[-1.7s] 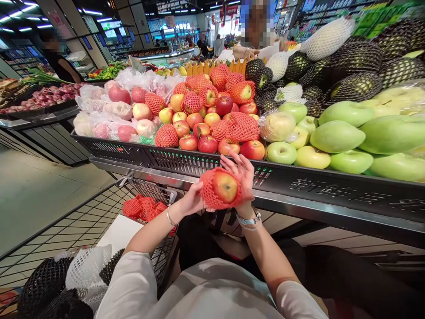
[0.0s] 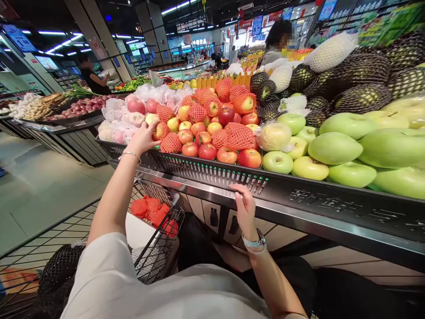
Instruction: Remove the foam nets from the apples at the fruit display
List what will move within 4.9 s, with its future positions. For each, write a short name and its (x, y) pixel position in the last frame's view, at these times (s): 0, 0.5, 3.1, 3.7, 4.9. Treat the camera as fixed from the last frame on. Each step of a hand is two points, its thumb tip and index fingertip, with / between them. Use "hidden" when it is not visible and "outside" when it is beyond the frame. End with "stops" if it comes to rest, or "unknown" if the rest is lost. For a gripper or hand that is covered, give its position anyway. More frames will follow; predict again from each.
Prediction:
red-yellow apple in red foam net: (157, 131) hidden (166, 134) stops
red apple: (207, 152) (207, 152) (220, 188) (234, 191) (243, 188)
red foam net: (239, 136) (239, 136) (244, 202) (235, 192) (239, 193)
right hand: (237, 193)/(230, 190) (237, 198)/(230, 197) (227, 216)/(246, 193) (228, 201)/(242, 186) (224, 193)/(254, 180)

